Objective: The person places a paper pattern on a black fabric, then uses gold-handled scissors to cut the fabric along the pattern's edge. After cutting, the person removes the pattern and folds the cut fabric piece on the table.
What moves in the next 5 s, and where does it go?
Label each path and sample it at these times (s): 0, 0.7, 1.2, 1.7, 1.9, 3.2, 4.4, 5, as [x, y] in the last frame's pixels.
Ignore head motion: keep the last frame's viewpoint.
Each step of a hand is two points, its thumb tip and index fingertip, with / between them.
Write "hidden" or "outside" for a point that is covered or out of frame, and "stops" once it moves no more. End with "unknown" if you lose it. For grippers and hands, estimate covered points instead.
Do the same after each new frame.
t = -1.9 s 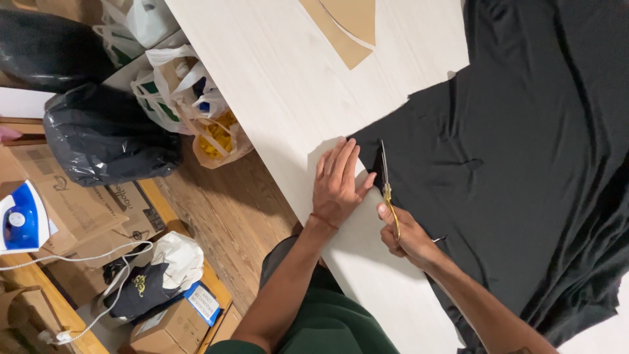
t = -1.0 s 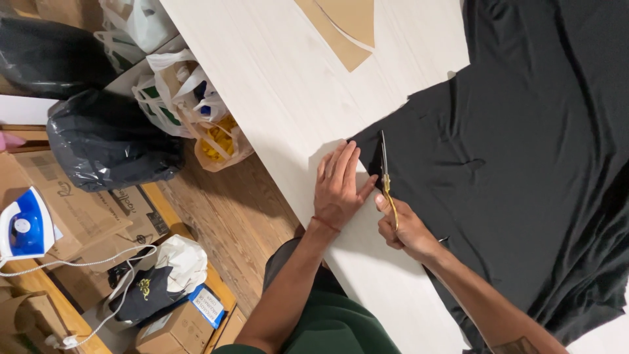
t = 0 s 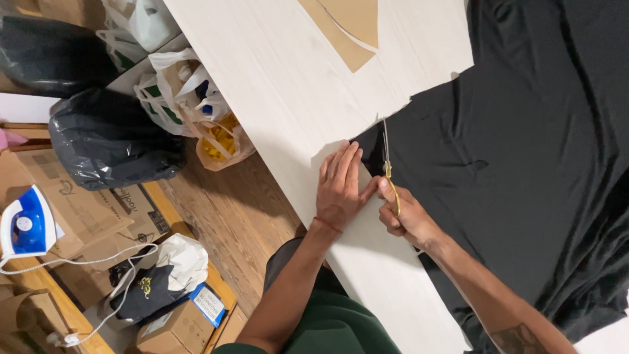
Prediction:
gold-handled scissors: [387, 168] [387, 157] [461, 188] [388, 262] [382, 270] [486, 279] stops
large black fabric sheet: [531, 169] [529, 173] [504, 213] stops
narrow hourglass-shaped black fabric piece: hidden hidden [374, 186] [371, 192] [368, 197] [365, 192] [339, 208] [335, 215]
left hand: [382, 176]/[360, 151] [379, 175]/[361, 150] [364, 173]/[341, 147] [330, 154]/[344, 139] [329, 156]/[340, 138] [354, 128]/[353, 125] [291, 169]/[299, 162] [289, 165]/[293, 164]
right hand: [380, 171]/[379, 195] [376, 167]/[377, 189] [445, 208]/[435, 220] [375, 281]/[397, 245] [370, 290]/[390, 256] [392, 241]/[403, 240] [363, 264]/[365, 260] [360, 268]/[365, 272]

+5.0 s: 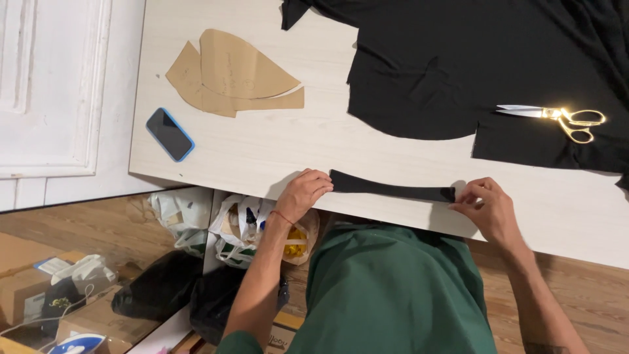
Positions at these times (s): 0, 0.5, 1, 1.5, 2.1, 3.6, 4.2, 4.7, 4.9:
narrow hourglass-shaped black fabric piece: [391, 190] [409, 177] [409, 179] [405, 181] [404, 177] [406, 182] stops
left hand: [330, 190]/[332, 188] [415, 183]/[406, 161] [356, 180]/[356, 179] [346, 160]/[346, 155] [393, 170]/[391, 162] [398, 174]/[394, 178] [397, 194]/[390, 189] [396, 183]/[391, 184] [395, 183]/[390, 185]
right hand: [452, 206]/[458, 205] [463, 168]/[469, 170] [474, 164]/[479, 163] [471, 172]/[481, 167] [422, 177]/[422, 167] [416, 186]/[417, 185] [417, 196]/[419, 186] stops

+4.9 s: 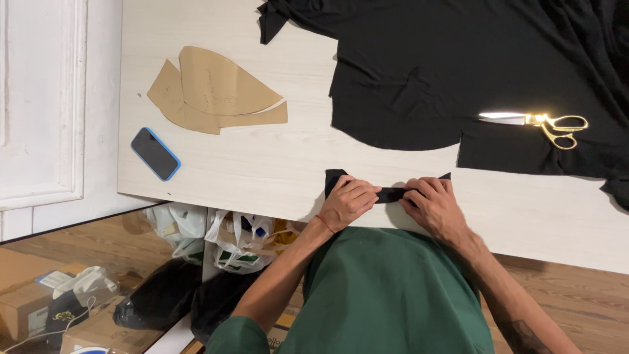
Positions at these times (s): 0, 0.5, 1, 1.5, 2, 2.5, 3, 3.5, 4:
narrow hourglass-shaped black fabric piece: [390, 195] [390, 194] [381, 192] [380, 192] [380, 189] [381, 189] [357, 172] [332, 179] [327, 178]
left hand: [379, 197]/[374, 198] [384, 205]/[375, 202] [334, 176]/[330, 163] [326, 165]/[321, 162] [324, 164]/[321, 164] [329, 167]/[314, 165] [322, 132]/[299, 116] [301, 148]/[271, 125] [251, 171]/[242, 172]
right hand: [403, 201]/[407, 199] [404, 202]/[410, 199] [436, 187]/[444, 175] [433, 195]/[451, 171] [435, 195]/[447, 178] [465, 188]/[467, 178] [401, 227]/[413, 188] [376, 243]/[364, 228] [381, 241]/[366, 224]

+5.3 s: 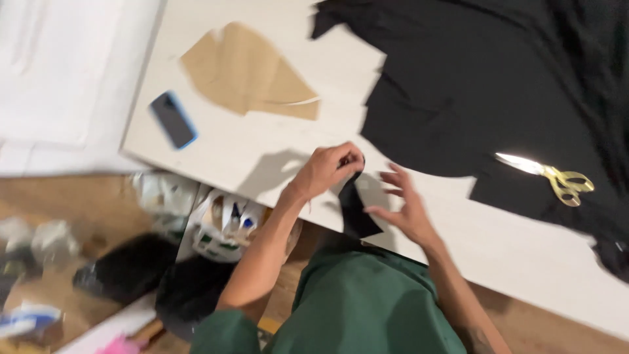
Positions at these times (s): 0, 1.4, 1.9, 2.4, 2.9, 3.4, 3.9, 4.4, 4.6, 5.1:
large black fabric sheet: [501, 98] [501, 98] [501, 98] [501, 98] [501, 98] [488, 92] [500, 97] [498, 104] [504, 99] [492, 98]
narrow hourglass-shaped black fabric piece: [354, 202] outside outside stops
left hand: [364, 167]/[360, 160] outside outside outside outside [610, 274]/outside [619, 261]/[619, 261] [531, 246]/[533, 238] [519, 232]/[517, 229] [440, 133]/[435, 131]
right hand: [367, 210]/[391, 164] outside outside outside outside outside outside outside outside [567, 202]/[572, 191]

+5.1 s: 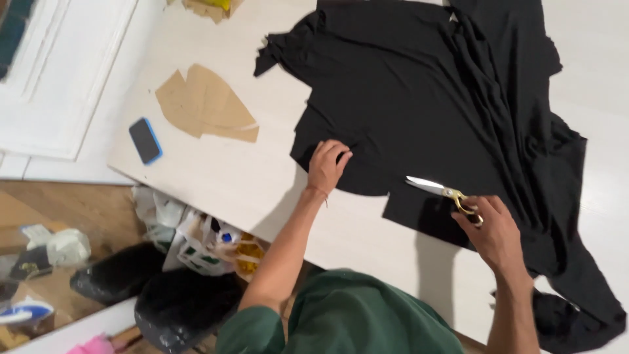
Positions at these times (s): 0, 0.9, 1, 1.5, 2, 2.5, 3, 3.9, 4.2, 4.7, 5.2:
large black fabric sheet: [432, 123] [429, 121] [429, 118] [434, 127] [441, 127] [432, 128] [418, 120] [419, 93] [432, 81] [429, 96] [445, 104]
left hand: [350, 151]/[349, 150] [330, 252]/[333, 249] [340, 250]/[343, 246] [385, 206]/[393, 182] [417, 217]/[407, 212] [362, 224]/[366, 232] [350, 167]/[356, 167] [478, 154]/[493, 135] [495, 119]/[512, 104] [401, 237]/[407, 212] [433, 316]/[428, 317]
right hand: [457, 217]/[463, 207] [381, 246]/[378, 222] [383, 250]/[380, 229] [387, 276]/[394, 277] [374, 308]/[381, 312] [553, 284]/[579, 274] [456, 315]/[474, 294] [434, 289]/[438, 279] [446, 253]/[437, 240] [448, 267]/[449, 269] [435, 298]/[433, 282]

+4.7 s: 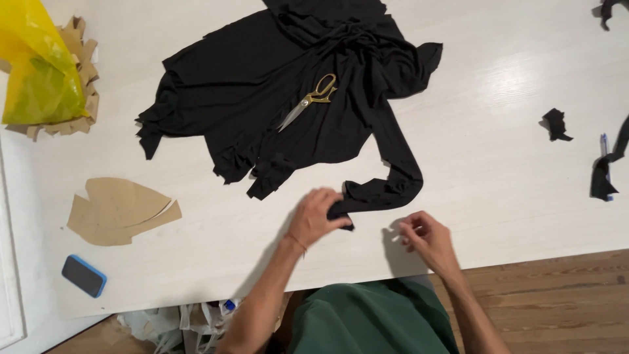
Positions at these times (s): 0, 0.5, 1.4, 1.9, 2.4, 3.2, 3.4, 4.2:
large black fabric sheet: [300, 93] [303, 99] [301, 108] [296, 93] [299, 62] [283, 72] [284, 73] [290, 73]
left hand: [351, 224]/[343, 200] [399, 283]/[400, 284] [402, 262]/[397, 242] [370, 165]/[360, 145] [286, 116]/[281, 95] [360, 239]/[363, 229] [361, 247]/[364, 239] [274, 138]/[270, 126]
right hand: [400, 226]/[404, 226] [406, 259]/[400, 245] [402, 216]/[394, 199] [414, 129]/[411, 111] [406, 55]/[409, 31] [414, 243]/[413, 229] [425, 253]/[424, 237] [400, 184]/[399, 172]

